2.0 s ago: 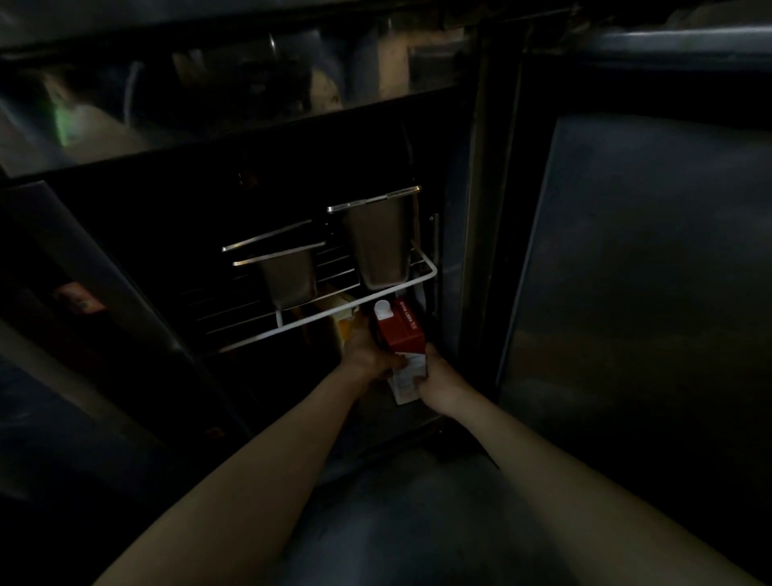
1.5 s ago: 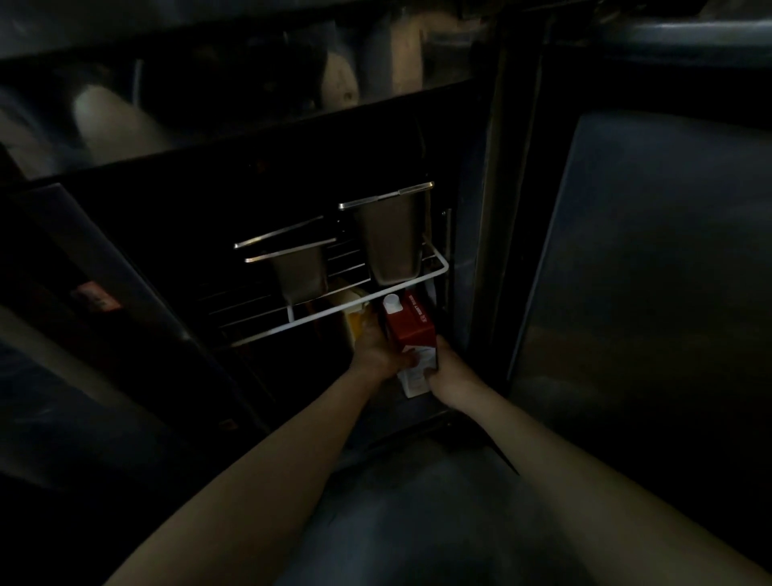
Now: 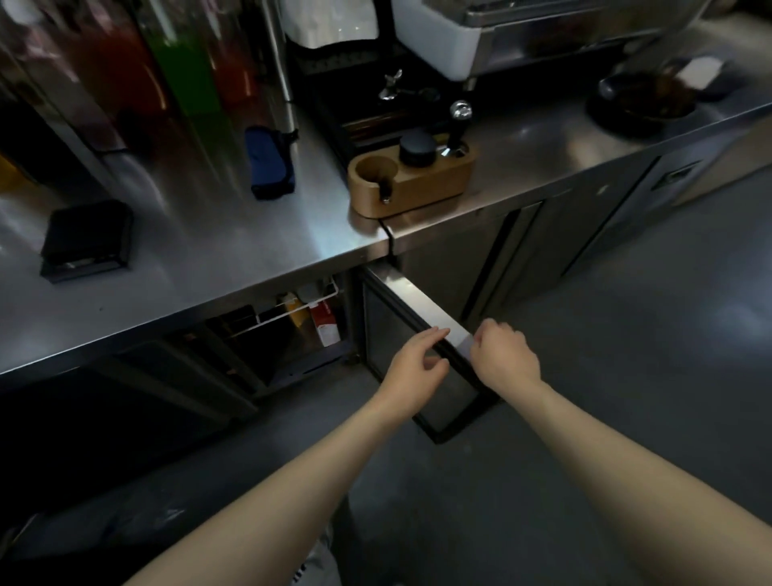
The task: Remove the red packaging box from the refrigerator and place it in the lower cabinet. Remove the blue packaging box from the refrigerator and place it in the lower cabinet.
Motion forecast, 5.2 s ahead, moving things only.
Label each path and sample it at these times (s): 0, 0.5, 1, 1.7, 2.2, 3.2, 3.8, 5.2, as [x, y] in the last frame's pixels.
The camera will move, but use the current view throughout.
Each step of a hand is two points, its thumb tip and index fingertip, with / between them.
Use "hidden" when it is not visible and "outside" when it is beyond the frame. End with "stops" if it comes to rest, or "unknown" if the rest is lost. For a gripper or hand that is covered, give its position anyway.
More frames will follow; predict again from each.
stainless steel cabinet door: [428, 353] [398, 349] [335, 339] [307, 337] [306, 328] [253, 333] [253, 333] hidden
left hand: [442, 362]/[446, 329] [411, 381]/[422, 360] [277, 381]/[282, 362] [196, 382]/[209, 368] [190, 363]/[203, 358] [90, 392]/[101, 368] unknown
right hand: [475, 341]/[483, 339] [451, 377]/[435, 385] [313, 409]/[307, 416] [236, 375]/[238, 371] [229, 360]/[236, 336] [168, 390]/[176, 362] outside unknown

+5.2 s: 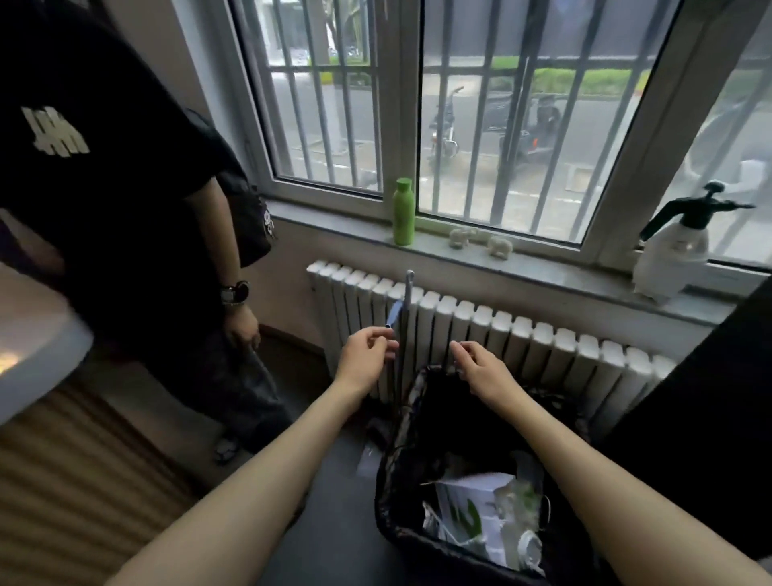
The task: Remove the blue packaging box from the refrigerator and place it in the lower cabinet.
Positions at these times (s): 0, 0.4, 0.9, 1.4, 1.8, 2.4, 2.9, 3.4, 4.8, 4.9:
left hand: [378, 339]/[391, 336] [285, 327]/[296, 321] [225, 283]/[236, 279] [193, 259]/[204, 257] [182, 228]/[191, 227] [143, 219]/[150, 218] [92, 195]/[99, 194] [39, 189]/[45, 191] [21, 163]/[28, 162] [25, 161]/[32, 161]
right hand: [451, 344]/[449, 351] [358, 315]/[360, 327] [274, 264]/[283, 277] [234, 244]/[243, 256] [224, 217]/[232, 229] [185, 207]/[195, 219] [131, 184]/[138, 193] [80, 181]/[87, 192] [57, 157]/[67, 167] [60, 154]/[68, 163]

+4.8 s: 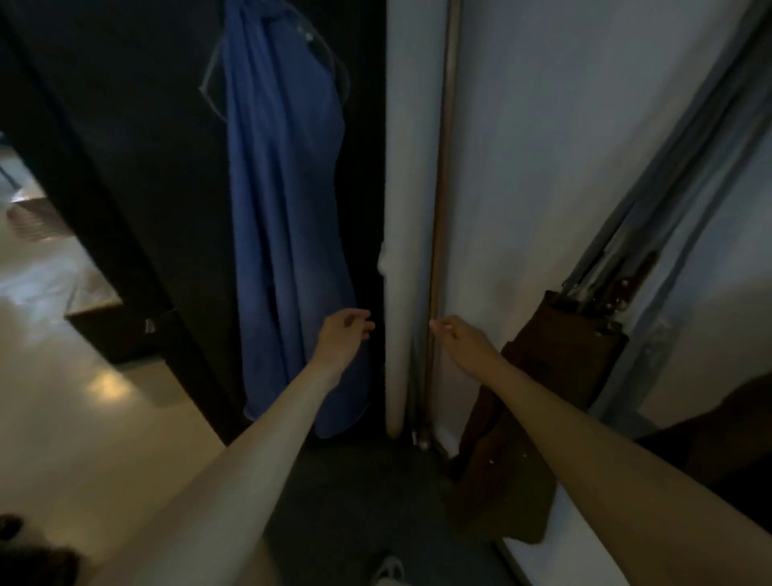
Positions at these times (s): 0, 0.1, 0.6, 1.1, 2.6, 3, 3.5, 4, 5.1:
black refrigerator door: hidden hidden hidden hidden [158, 143] [158, 143] [158, 143] [158, 143] [157, 160]
left hand: [358, 318]/[370, 314] [363, 303]/[374, 301] [367, 267]/[376, 268] [382, 260]/[388, 263] [222, 282]/[226, 287] [160, 296]/[160, 302] [89, 286]/[104, 293] [59, 246]/[69, 250] [129, 235]/[141, 244]
right hand: [431, 320]/[431, 330] [433, 305]/[432, 315] [436, 277]/[440, 286] [430, 280]/[442, 293] [218, 330]/[240, 347] [132, 324]/[157, 343] [69, 300]/[94, 317] [36, 251]/[68, 266] [73, 178]/[96, 178]

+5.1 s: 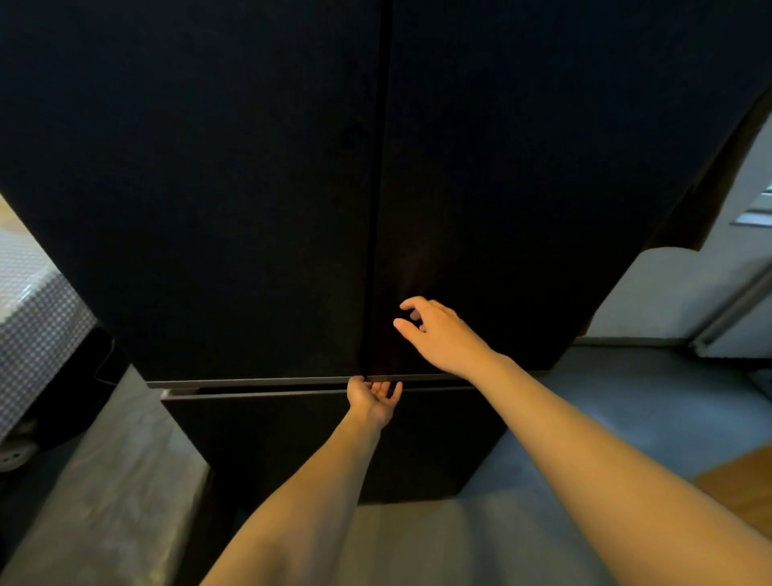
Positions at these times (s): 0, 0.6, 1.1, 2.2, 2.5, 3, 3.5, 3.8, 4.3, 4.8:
black refrigerator door: [537, 193] [539, 215] [608, 236] outside outside hidden hidden hidden hidden hidden
left hand: [366, 376]/[379, 373] [378, 393]/[392, 393] [428, 475]/[415, 469] outside outside outside [744, 297]/[689, 235] [727, 290]/[678, 231] [758, 326]/[726, 246] outside/[767, 289]
right hand: [398, 318]/[402, 297] [385, 340]/[404, 354] [463, 421]/[497, 453] outside outside outside outside [770, 284]/[771, 261] outside outside

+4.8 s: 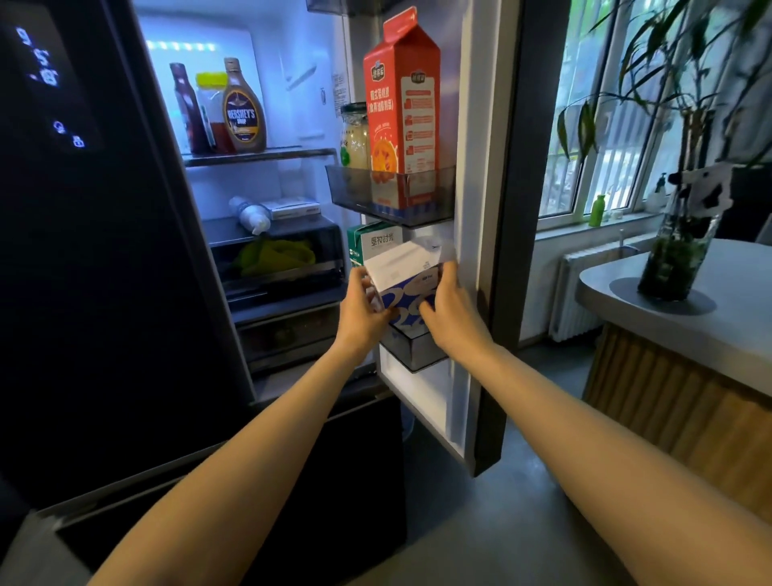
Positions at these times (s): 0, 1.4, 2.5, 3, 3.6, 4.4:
black refrigerator door: [489, 230] [489, 230] [335, 237] [306, 228] [320, 217] [318, 241]
blue carton with white circles: [405, 285] [363, 411] [215, 385] [130, 341] [106, 332] [267, 317]
left hand: [396, 309]/[377, 273] [312, 360]/[297, 335] [188, 356]/[189, 347] [120, 320]/[118, 311] [108, 314]/[114, 304] [265, 301]/[260, 291]
right hand: [420, 297]/[437, 258] [365, 354]/[370, 323] [297, 363]/[320, 301] [227, 339]/[251, 289] [216, 340]/[234, 280] [301, 292]/[308, 302]

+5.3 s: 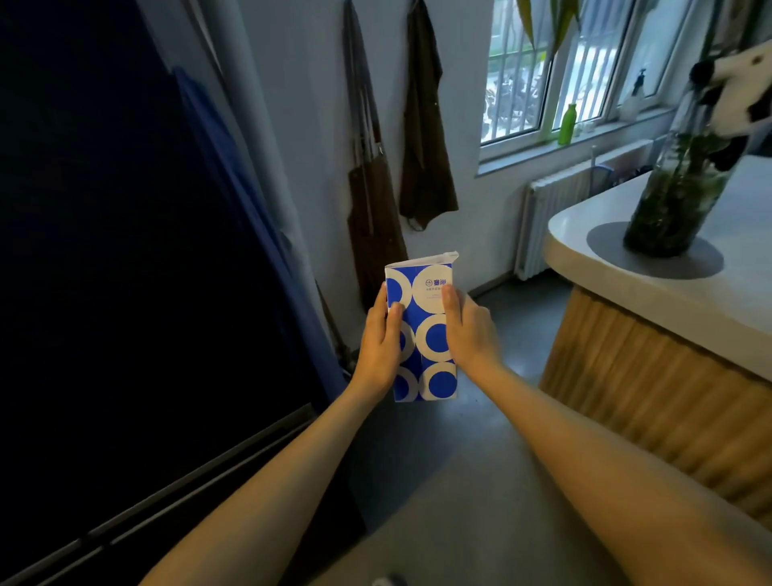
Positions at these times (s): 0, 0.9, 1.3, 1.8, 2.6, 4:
blue carton with white circles: [422, 329] [427, 237] [445, 205] [465, 180] [515, 152] [649, 120]
left hand: [402, 301]/[392, 286] [414, 217]/[417, 213] [437, 186]/[439, 185] [456, 163]/[459, 162] [511, 140]/[517, 137] [648, 108]/[657, 106]
right hand: [445, 286]/[439, 302] [439, 208]/[440, 224] [456, 178]/[457, 199] [478, 159]/[477, 176] [530, 133]/[528, 146] [668, 101]/[667, 115]

